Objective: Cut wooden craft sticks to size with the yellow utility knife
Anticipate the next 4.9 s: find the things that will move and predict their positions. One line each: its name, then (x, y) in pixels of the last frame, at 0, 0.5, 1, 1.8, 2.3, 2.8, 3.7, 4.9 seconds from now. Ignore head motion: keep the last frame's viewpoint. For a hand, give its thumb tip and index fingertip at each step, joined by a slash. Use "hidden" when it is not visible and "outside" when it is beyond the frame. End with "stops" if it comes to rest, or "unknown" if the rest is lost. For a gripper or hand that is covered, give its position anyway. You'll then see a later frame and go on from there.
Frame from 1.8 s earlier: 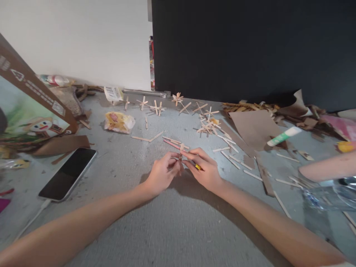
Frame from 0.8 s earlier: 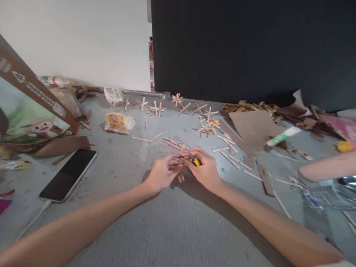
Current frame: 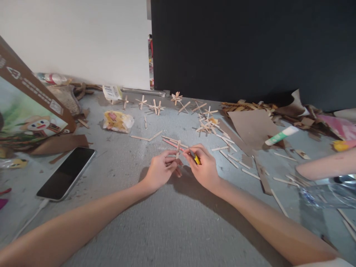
wooden craft stick: (178, 151) (179, 151) (182, 153) (178, 150) (180, 153) (181, 153) (177, 147) (169, 152)
left hand: (182, 163)/(179, 156) (183, 159)/(180, 161) (183, 161)/(181, 164) (182, 159)/(178, 159) (181, 162)/(179, 161) (181, 163)/(180, 163) (179, 155)/(175, 156) (178, 153)/(170, 153)
right hand: (186, 153)/(186, 155) (185, 158)/(182, 156) (183, 155)/(183, 158) (187, 153)/(186, 155) (184, 156)/(182, 157) (184, 157)/(183, 158) (189, 156)/(187, 155) (194, 153)/(195, 152)

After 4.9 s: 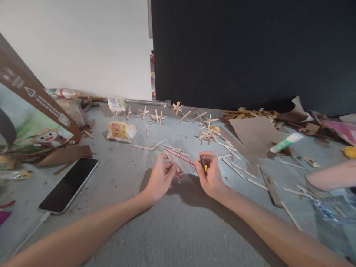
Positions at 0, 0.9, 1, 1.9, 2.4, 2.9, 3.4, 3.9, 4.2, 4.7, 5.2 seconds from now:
yellow utility knife: (205, 167) (204, 168) (203, 164) (199, 179) (198, 178) (197, 178) (193, 177) (210, 187) (196, 183) (208, 188) (196, 183)
wooden craft stick: (172, 161) (185, 175) (182, 176) (186, 180) (186, 180) (186, 179) (185, 180) (185, 181) (185, 180) (185, 182) (189, 182)
left hand: (180, 162)/(173, 162) (181, 178)/(186, 174) (181, 175)/(187, 170) (187, 191)/(190, 174) (186, 191)/(190, 175) (186, 192)/(190, 176) (187, 193)/(189, 179) (193, 195)/(190, 180) (188, 196)/(190, 182) (193, 194)/(188, 180) (191, 193)/(188, 179)
right hand: (198, 162)/(198, 161) (195, 164)/(190, 162) (196, 163)/(191, 159) (199, 182)/(203, 180) (198, 182)/(200, 180) (198, 181)/(202, 179) (197, 178)/(203, 181) (200, 187)/(207, 194) (203, 184)/(203, 191) (194, 187)/(200, 193) (194, 184)/(199, 190)

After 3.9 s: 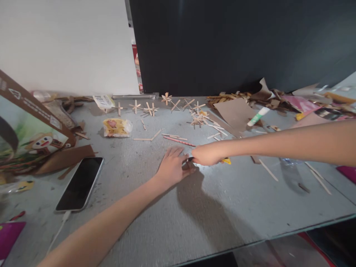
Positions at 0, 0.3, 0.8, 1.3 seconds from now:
yellow utility knife: (208, 160) (196, 160) (207, 162) (196, 160)

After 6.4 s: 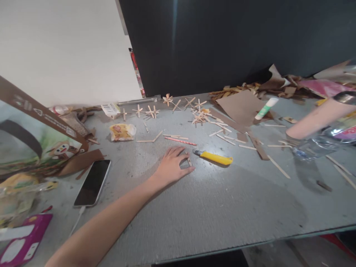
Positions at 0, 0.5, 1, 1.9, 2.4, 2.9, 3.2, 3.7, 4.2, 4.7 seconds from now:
yellow utility knife: (214, 157) (214, 157) (214, 157) (206, 158) (204, 157) (203, 156) (201, 157) (199, 158) (194, 158) (195, 160)
left hand: (193, 169)/(189, 158) (193, 168)/(190, 158) (193, 169)/(190, 158) (194, 167)/(191, 157) (194, 168)/(191, 157) (193, 168)/(191, 157) (193, 168)/(191, 157) (194, 169)/(191, 157) (194, 170)/(191, 158) (189, 165)/(183, 169)

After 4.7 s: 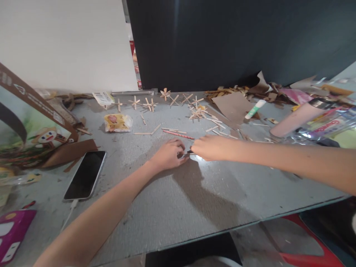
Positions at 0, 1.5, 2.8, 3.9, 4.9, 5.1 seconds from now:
yellow utility knife: (194, 152) (193, 153) (203, 145) (190, 147) stops
wooden craft stick: (186, 155) hidden (185, 145) (174, 132) (174, 138) (174, 138)
left hand: (188, 157)/(182, 161) (175, 155)/(180, 163) (181, 141)/(185, 144) (179, 139)/(176, 139) (175, 147)/(174, 139) unknown
right hand: (202, 151)/(199, 154) (203, 151)/(199, 155) (198, 146)/(193, 147) (185, 144)/(184, 151) (184, 147)/(183, 154) (185, 147)/(183, 154)

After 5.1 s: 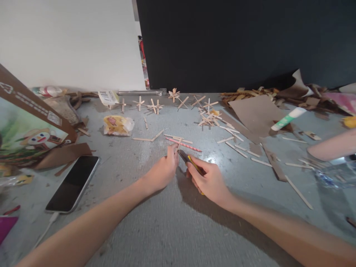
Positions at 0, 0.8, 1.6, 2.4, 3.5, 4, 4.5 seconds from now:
yellow utility knife: (194, 167) (193, 167) (193, 170) (194, 173) (198, 158) (201, 156) (197, 157)
wooden craft stick: (177, 148) (178, 146) (179, 145) (178, 145) (183, 163) (176, 150) (172, 139)
right hand: (187, 164)/(184, 171) (187, 165)/(185, 173) (186, 163)/(188, 173) (187, 163)/(187, 169) (187, 160)/(187, 164) (188, 158)/(192, 160) (191, 158)/(187, 154)

